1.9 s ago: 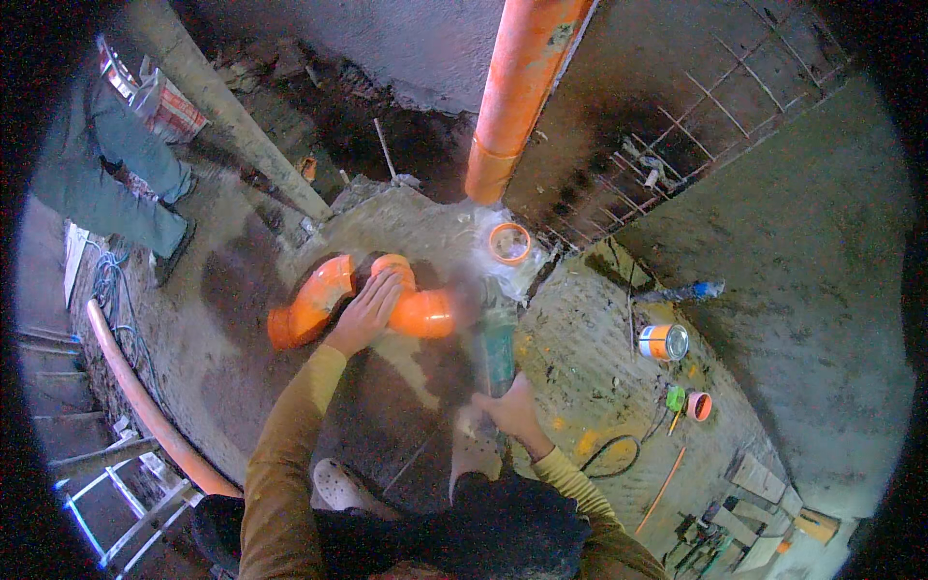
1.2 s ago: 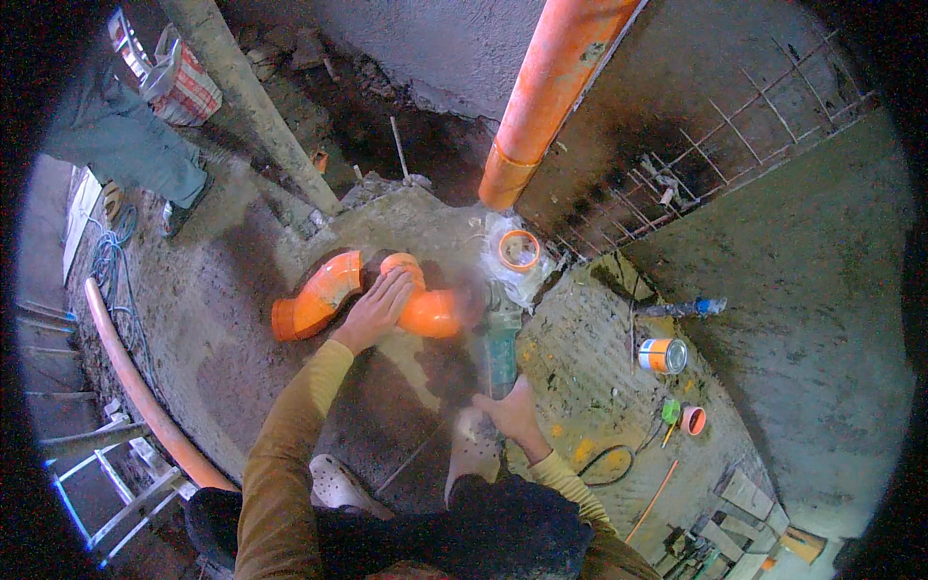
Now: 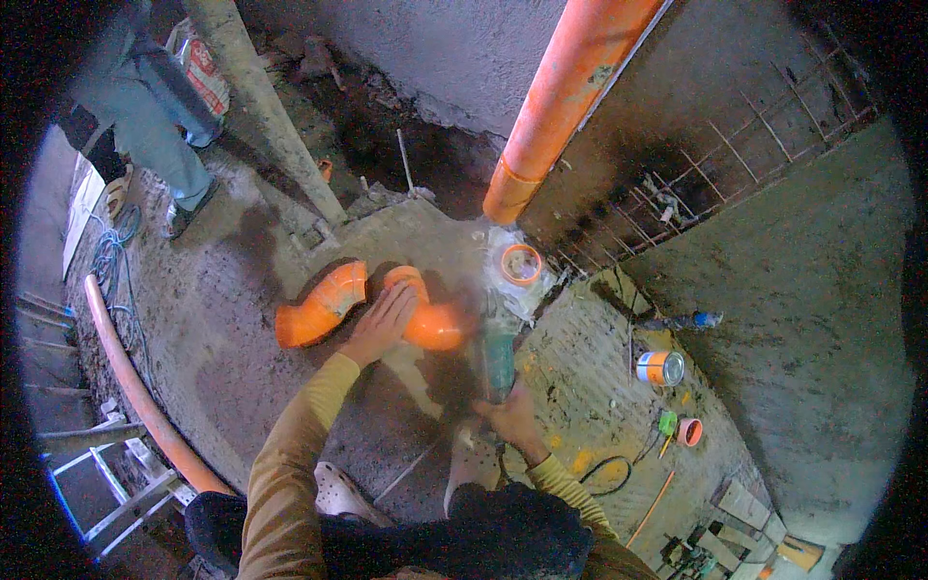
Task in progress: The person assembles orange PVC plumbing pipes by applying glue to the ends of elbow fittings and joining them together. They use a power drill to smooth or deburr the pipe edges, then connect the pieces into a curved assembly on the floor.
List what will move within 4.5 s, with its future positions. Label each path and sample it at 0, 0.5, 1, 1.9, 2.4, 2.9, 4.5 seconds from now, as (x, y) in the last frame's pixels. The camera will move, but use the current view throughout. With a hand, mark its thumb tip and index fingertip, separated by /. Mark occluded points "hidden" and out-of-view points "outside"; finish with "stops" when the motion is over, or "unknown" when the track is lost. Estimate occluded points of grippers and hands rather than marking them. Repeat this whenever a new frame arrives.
orange PVC U-bend fitting: (428, 319) (427, 298) (425, 298) (430, 303) (433, 304) (431, 296) (434, 296)
green angle grinder: (497, 349) (508, 334) (501, 319) (502, 318) (500, 317) (519, 302) (502, 311)
left hand: (402, 321)/(411, 296) (414, 325)/(402, 276) (415, 325)/(406, 271) (415, 328)/(412, 276) (416, 327)/(412, 276) (419, 327)/(407, 273) (423, 325)/(408, 276)
right hand: (474, 401)/(497, 373) (476, 393)/(502, 357) (473, 376)/(511, 349) (482, 376)/(511, 341) (479, 376)/(509, 339) (486, 367)/(520, 333) (481, 372)/(517, 332)

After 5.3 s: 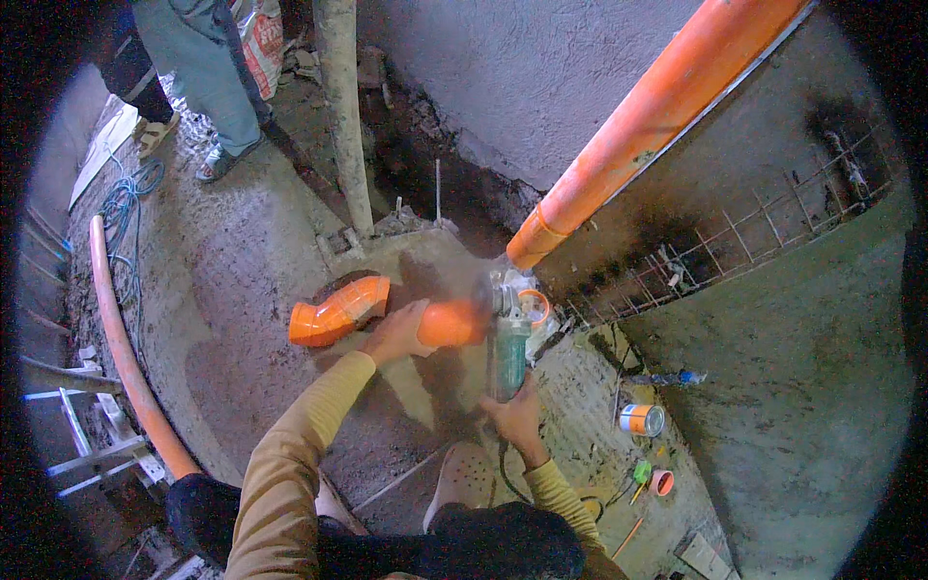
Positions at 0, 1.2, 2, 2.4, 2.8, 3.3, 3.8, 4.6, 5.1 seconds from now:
orange PVC U-bend fitting: (447, 323) (425, 347) (433, 337) stops
left hand: (432, 348)/(425, 300) (425, 361)/(414, 333) (433, 363)/(421, 316) (434, 363)/(426, 323) (435, 365)/(421, 316) (433, 360)/(422, 320) (434, 366)/(419, 318) (434, 365)/(419, 318) (429, 357)/(415, 320)
right hand: (486, 396)/(516, 368) (486, 400)/(510, 386) (488, 409)/(509, 390) (486, 413)/(509, 396) (484, 412)/(505, 395) (482, 411)/(502, 397) (483, 409)/(500, 395) (480, 407)/(504, 393) (485, 404)/(509, 386)

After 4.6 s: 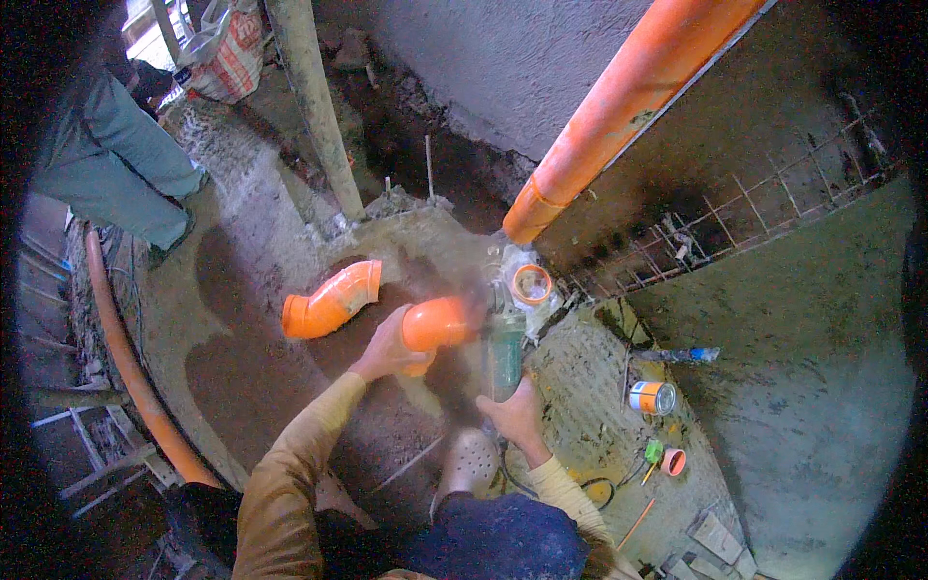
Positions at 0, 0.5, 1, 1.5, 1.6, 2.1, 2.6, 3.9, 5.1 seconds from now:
green angle grinder: (503, 342) (513, 339) (500, 344) (496, 340) (495, 340) (492, 342) (491, 342) (508, 322) (495, 335)
left hand: (432, 354)/(415, 306) (428, 345)/(412, 307) (418, 339)/(391, 312) (429, 344)/(404, 319) (429, 345)/(405, 321) (432, 344)/(402, 319) (433, 345)/(401, 316) (430, 344)/(399, 315) (428, 344)/(398, 327)
right hand: (482, 396)/(507, 379) (486, 393)/(511, 372) (473, 394)/(506, 361) (468, 389)/(494, 365) (468, 390)/(492, 368) (468, 391)/(491, 366) (467, 389)/(493, 366) (481, 374)/(496, 354) (476, 388)/(500, 366)

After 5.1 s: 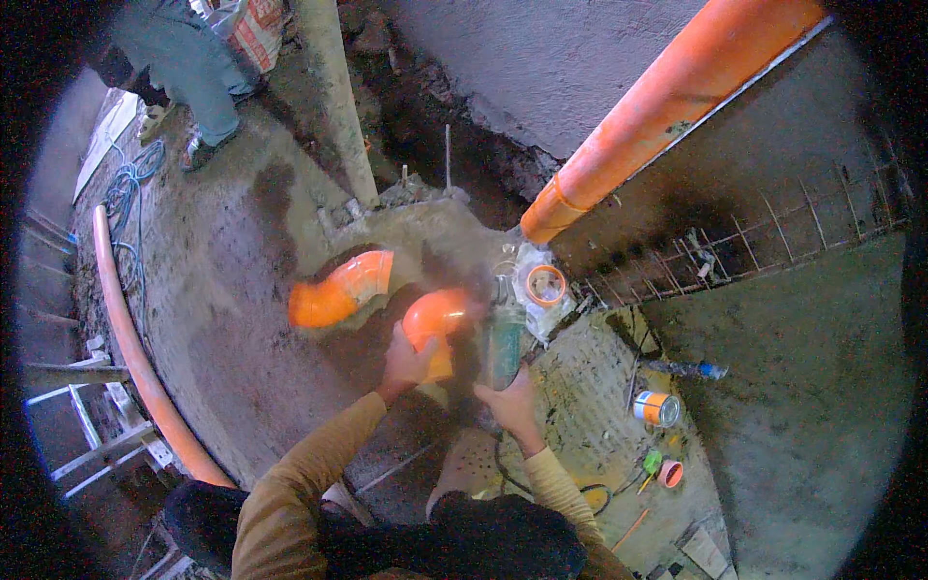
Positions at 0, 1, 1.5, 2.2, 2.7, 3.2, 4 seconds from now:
left hand: (436, 339)/(407, 320) (437, 339)/(398, 318) (437, 339)/(398, 321) (441, 338)/(403, 319) (423, 327)/(402, 311) (429, 321)/(403, 293) (442, 330)/(411, 294)

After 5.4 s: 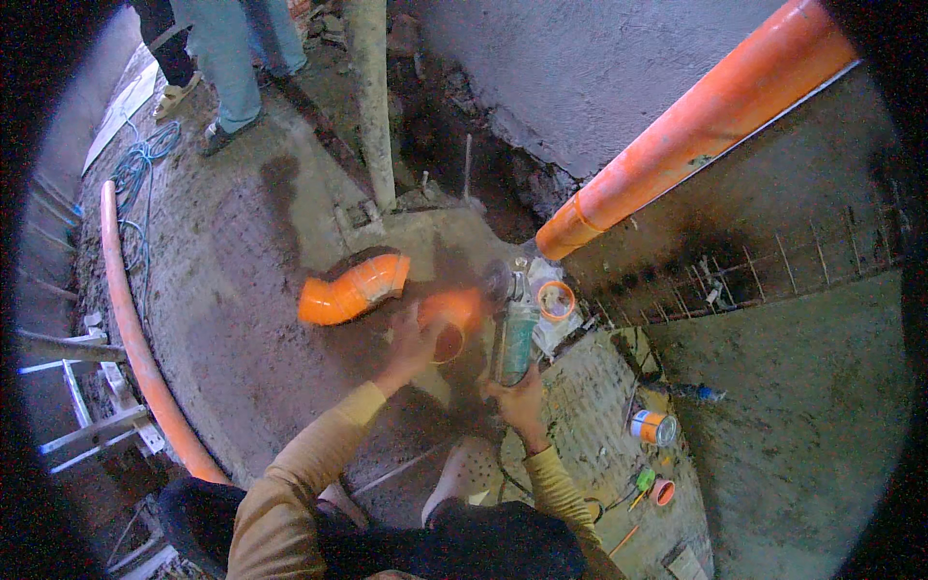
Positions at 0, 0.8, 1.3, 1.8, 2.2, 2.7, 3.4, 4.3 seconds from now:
orange PVC U-bend fitting: (450, 316) (445, 308) (449, 311) (452, 314) (453, 314) (443, 298) stops
left hand: (445, 336)/(430, 309) (433, 287)/(423, 285) (436, 292)/(423, 287) (442, 303)/(428, 288) (441, 303)/(423, 288) (416, 287)/(411, 274) (419, 284)/(416, 274) (422, 288)/(421, 273)

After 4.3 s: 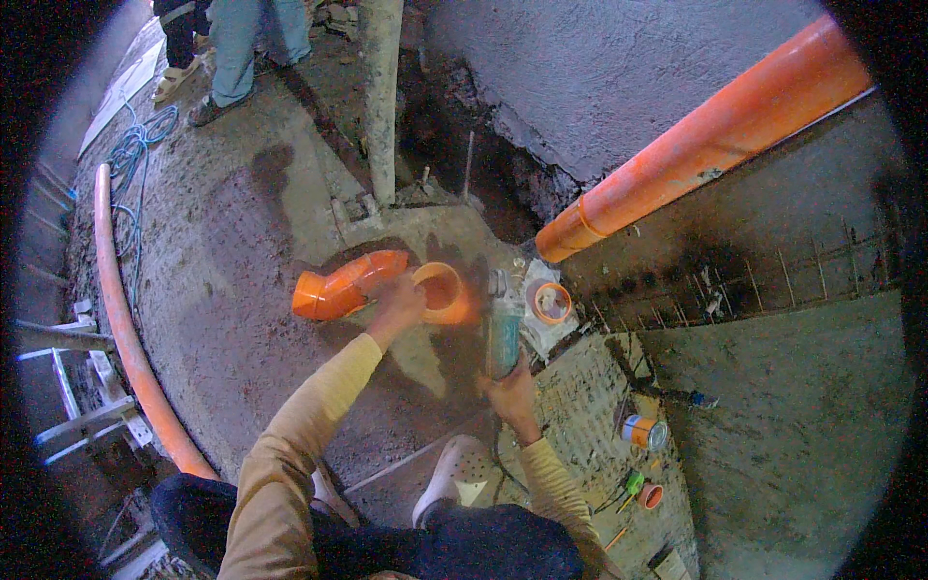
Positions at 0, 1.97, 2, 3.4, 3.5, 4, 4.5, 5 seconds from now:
orange PVC U-bend fitting: (442, 297) (448, 290) (448, 290) (451, 282) (451, 283) (451, 279) stops
left hand: (419, 286)/(418, 271) (444, 285)/(432, 248) (444, 285)/(432, 249) (451, 281)/(443, 244) (452, 279)/(446, 242) (449, 262)/(447, 240) (448, 260)/(447, 242) (443, 258)/(436, 233)

